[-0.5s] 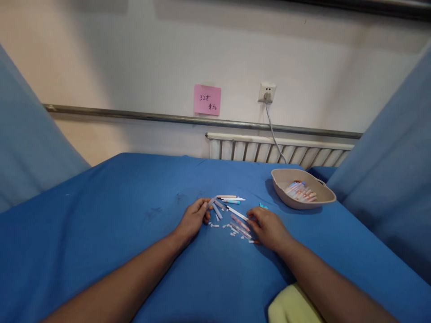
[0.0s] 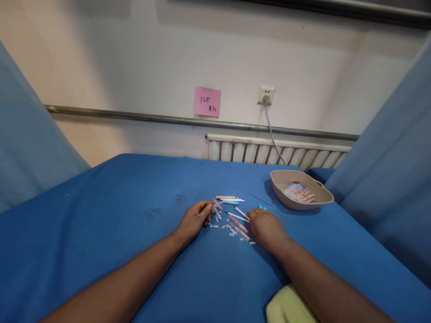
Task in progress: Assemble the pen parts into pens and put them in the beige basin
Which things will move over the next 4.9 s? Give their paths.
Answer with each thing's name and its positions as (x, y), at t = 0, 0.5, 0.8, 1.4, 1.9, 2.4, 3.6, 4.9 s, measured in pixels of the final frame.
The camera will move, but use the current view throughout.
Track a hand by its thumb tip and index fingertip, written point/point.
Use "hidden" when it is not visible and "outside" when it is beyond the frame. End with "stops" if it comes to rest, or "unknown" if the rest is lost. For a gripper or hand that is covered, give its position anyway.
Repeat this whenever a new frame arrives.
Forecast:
translucent gray pen grip section: (215, 205) (223, 213) (222, 214) (223, 225) (231, 237) (232, 230) (238, 239) (231, 234)
white pen refill: (243, 214) (241, 213) (243, 211) (233, 225) (240, 235) (240, 221) (244, 226) (236, 220)
left hand: (215, 205)/(217, 208) (220, 215)/(224, 213) (221, 215)/(225, 214) (229, 229)/(233, 222) (234, 243)/(243, 239) (235, 236)/(239, 234) (244, 241)/(247, 228) (240, 218)/(241, 223)
right hand: (255, 221)/(249, 222) (255, 211)/(249, 214) (257, 210)/(252, 213) (245, 227)/(237, 222) (239, 236)/(234, 223) (273, 197)/(261, 200) (250, 218)/(241, 209) (260, 232)/(261, 229)

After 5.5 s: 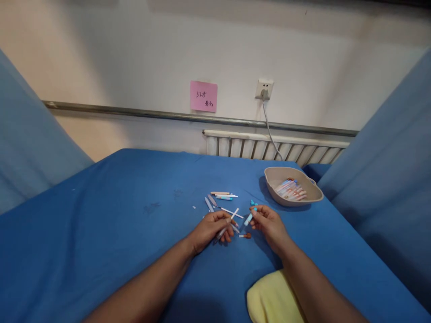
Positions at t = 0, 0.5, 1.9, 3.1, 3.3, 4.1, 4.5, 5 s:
translucent gray pen grip section: (222, 231) (231, 231) (227, 231) (227, 229) (228, 225) stops
white pen refill: (231, 219) (239, 226) (235, 231) (235, 228) (235, 223) (238, 220) stops
teal pen barrel: (250, 217) (250, 215) (247, 229) (247, 227) (243, 220) (252, 212) stops
left hand: (235, 219)/(235, 225) (240, 229)/(238, 234) (238, 233)/(241, 231) (237, 231)/(237, 227) (238, 227)/(236, 224) (237, 222)/(237, 225) (237, 221)/(234, 228) (239, 224)/(233, 230)
right hand: (252, 210)/(251, 210) (253, 210)/(252, 208) (240, 229)/(243, 237) (240, 224)/(244, 233) (249, 215)/(242, 218) (250, 213)/(247, 215) stops

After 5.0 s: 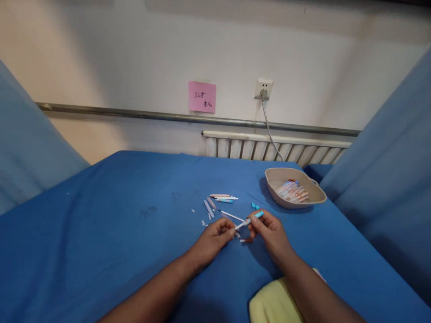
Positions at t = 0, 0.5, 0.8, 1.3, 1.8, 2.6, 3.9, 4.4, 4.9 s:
translucent gray pen grip section: (232, 231) (231, 234) (231, 234) (233, 234) (232, 234) (236, 229) (228, 226) (222, 228) (221, 222)
white pen refill: (240, 226) (240, 227) (240, 228) (239, 229) (238, 231) (303, 220) (303, 220) (297, 225) (238, 213)
teal pen barrel: (255, 218) (254, 217) (254, 217) (250, 222) stops
left hand: (239, 229)/(234, 235) (240, 231)/(234, 234) (239, 232)/(233, 235) (240, 233)/(233, 235) (241, 234)/(236, 235) (243, 229)/(237, 232) (236, 226)/(236, 226) (229, 219)/(232, 222) (227, 222)/(228, 220)
right hand: (251, 217)/(250, 222) (251, 217)/(250, 223) (251, 216)/(251, 223) (246, 223)/(247, 228) (244, 225)/(248, 230) (240, 221)/(242, 224) (274, 216)/(273, 213) (304, 227)/(300, 228) (247, 210)/(248, 211)

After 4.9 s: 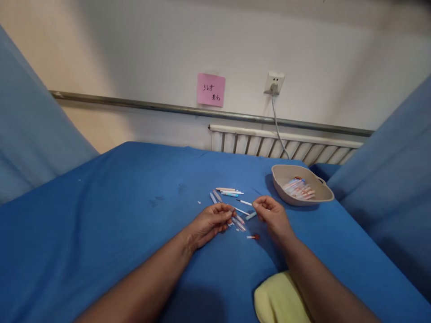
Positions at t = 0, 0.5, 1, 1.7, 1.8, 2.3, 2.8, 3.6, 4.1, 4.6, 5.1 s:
translucent gray pen grip section: (228, 214) (233, 214) (234, 215) (236, 242) (236, 242) (238, 247) (232, 222) (211, 203) (215, 206) (224, 214) (222, 213)
white pen refill: (248, 204) (255, 211) (257, 212) (244, 245) (245, 244) (247, 246) (240, 217) (215, 196) (220, 198) (233, 211) (231, 212)
pink patterned pen barrel: (239, 219) (239, 219) (239, 219) (239, 219) (239, 219) (239, 219) (239, 219) (239, 219) (234, 221) (248, 206) (251, 208)
left hand: (234, 213)/(234, 212) (237, 215)/(236, 213) (239, 218)/(239, 216) (246, 235)/(249, 236) (247, 236)/(249, 239) (250, 240)/(254, 236) (239, 218)/(239, 213) (215, 201)/(216, 194) (221, 204)/(221, 198) (232, 216)/(235, 212) (228, 215)/(235, 212)
right hand: (254, 203)/(255, 205) (255, 211)/(258, 215) (257, 213)/(259, 216) (247, 220)/(243, 221) (247, 219)/(241, 219) (254, 214)/(240, 215) (263, 205)/(263, 207) (250, 218)/(248, 212) (240, 220)/(239, 220) (258, 202)/(257, 206) (260, 204)/(259, 207)

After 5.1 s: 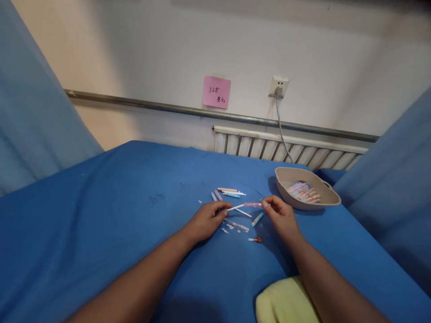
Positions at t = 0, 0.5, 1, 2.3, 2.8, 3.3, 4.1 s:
translucent gray pen grip section: (223, 212) (226, 219) (227, 221) (230, 224) (233, 222) stops
white pen refill: (233, 208) (236, 217) (235, 219) hidden hidden hidden hidden
pink patterned pen barrel: (253, 205) (246, 216) (247, 220) (241, 226) (242, 223) (248, 220) (244, 223)
left hand: (229, 213)/(237, 211) (233, 221)/(238, 213) (235, 224)/(243, 222) (238, 227)/(244, 225) (237, 223)/(243, 226) (237, 222)/(239, 226) (240, 224)/(244, 227)
right hand: (262, 203)/(262, 207) (252, 214)/(250, 216) (247, 221)/(247, 222) (246, 226)/(246, 226) (243, 225)/(242, 222) (243, 226)/(242, 220) (244, 222)/(246, 227)

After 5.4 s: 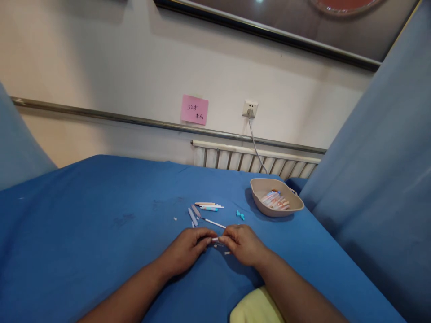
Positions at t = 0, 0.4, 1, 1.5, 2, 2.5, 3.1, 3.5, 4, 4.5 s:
pink patterned pen barrel: (218, 239) (222, 236) (221, 238) (226, 234) (226, 233) (218, 231) (265, 199) (267, 199) hidden hidden
left hand: (214, 240)/(219, 243) (214, 238)/(218, 242) (216, 241)/(220, 243) (215, 238)/(219, 240) (215, 237)/(219, 239) (216, 235)/(217, 225) (220, 240)/(220, 225) (212, 231)/(213, 222) (201, 218)/(200, 213) (183, 211)/(186, 206)
right hand: (221, 238)/(224, 245) (221, 239)/(222, 238) (219, 240)/(222, 242) (264, 206)/(266, 203) (258, 212)/(257, 214) (227, 233)/(220, 223) (269, 201)/(266, 195) (267, 202)/(273, 203) (260, 205)/(258, 203) (224, 252)/(220, 250)

